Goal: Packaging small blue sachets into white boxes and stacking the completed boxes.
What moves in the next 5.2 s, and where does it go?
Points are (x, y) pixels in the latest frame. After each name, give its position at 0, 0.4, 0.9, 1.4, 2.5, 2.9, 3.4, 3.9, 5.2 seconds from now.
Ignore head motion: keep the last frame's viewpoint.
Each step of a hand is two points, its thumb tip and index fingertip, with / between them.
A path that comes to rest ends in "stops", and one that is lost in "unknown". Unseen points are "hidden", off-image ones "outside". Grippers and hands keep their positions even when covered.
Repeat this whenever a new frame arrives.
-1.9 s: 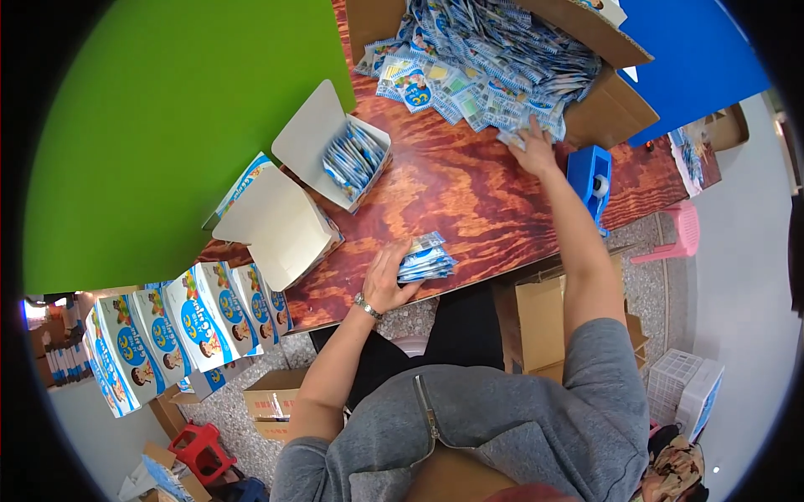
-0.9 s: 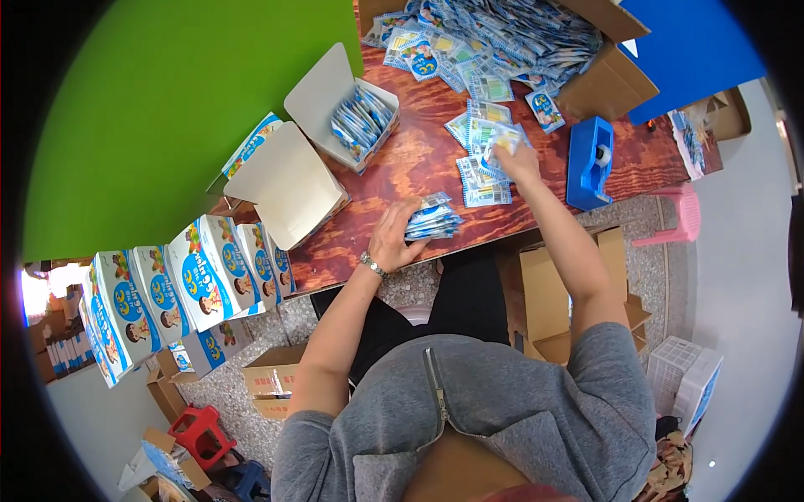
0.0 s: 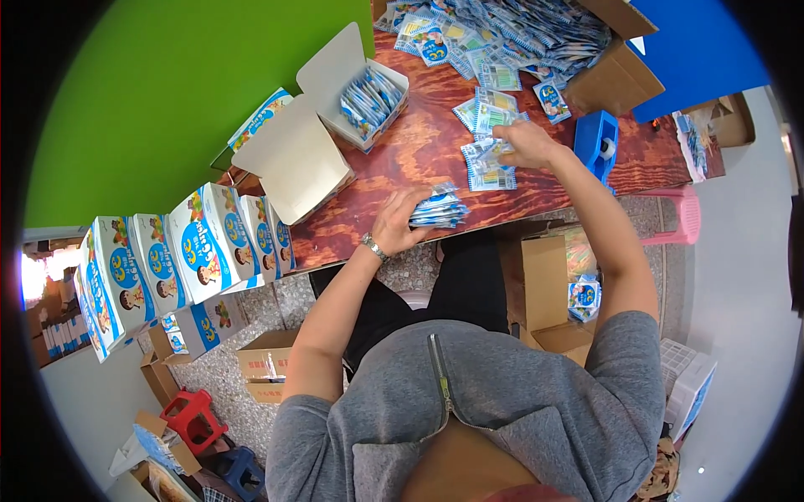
stack of blue sachets: (438, 208) (438, 207) (440, 209) (436, 195) (310, 164) (304, 186) (315, 182) stops
stack of blue sachets: hidden hidden hidden hidden hidden hidden (501, 139) (511, 129) (437, 159)
small bunch of blue sachets: (489, 166) (492, 171) (455, 154) (427, 168) hidden hidden hidden hidden hidden
left hand: (428, 224)/(429, 191) (430, 223)/(429, 192) (431, 222)/(432, 190) (437, 219)/(433, 177) (339, 208)/(338, 201) (330, 215)/(330, 199) (428, 218)/(435, 202) (449, 215)/(455, 201) (446, 183)/(407, 134)
right hand: (505, 163)/(494, 139) (498, 166)/(477, 141) (467, 170)/(460, 141) (433, 158)/(429, 157) (306, 182)/(311, 126) (330, 178)/(315, 144) (508, 151)/(508, 135) (499, 116)/(495, 86) (461, 161)/(441, 138)

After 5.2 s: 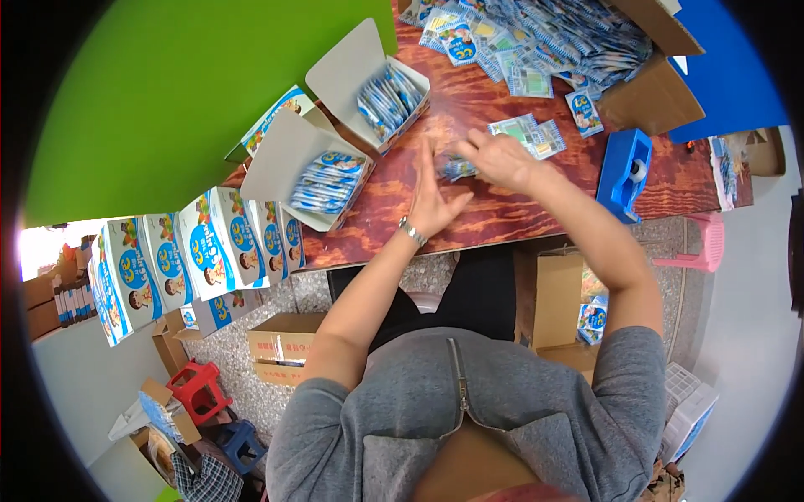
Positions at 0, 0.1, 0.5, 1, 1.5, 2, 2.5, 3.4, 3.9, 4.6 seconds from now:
stack of blue sachets: (457, 166) (458, 176) (466, 178) (469, 201) (469, 203) (470, 204) (471, 206) (471, 204) (462, 211) (459, 207)
small bunch of blue sachets: (528, 136) (528, 136) (528, 136) (520, 140) (557, 128) (527, 105) (530, 116) (510, 141) (496, 155) (448, 180)
left hand: (464, 192)/(426, 139) (466, 191)/(432, 137) (463, 194)/(449, 139) (466, 211)/(462, 192) (463, 213)/(459, 195) (465, 215)/(459, 196) (465, 216)/(461, 197) (466, 213)/(462, 195) (456, 221)/(452, 202) (454, 222)/(451, 199)
right hand: (482, 170)/(462, 144) (475, 185)/(459, 151) (472, 197)/(465, 161) (510, 138)/(505, 120) (554, 131)/(559, 113) (522, 97)/(526, 77) (523, 117)/(525, 95) (527, 129)/(513, 106) (495, 155)/(496, 123) (457, 193)/(455, 157)

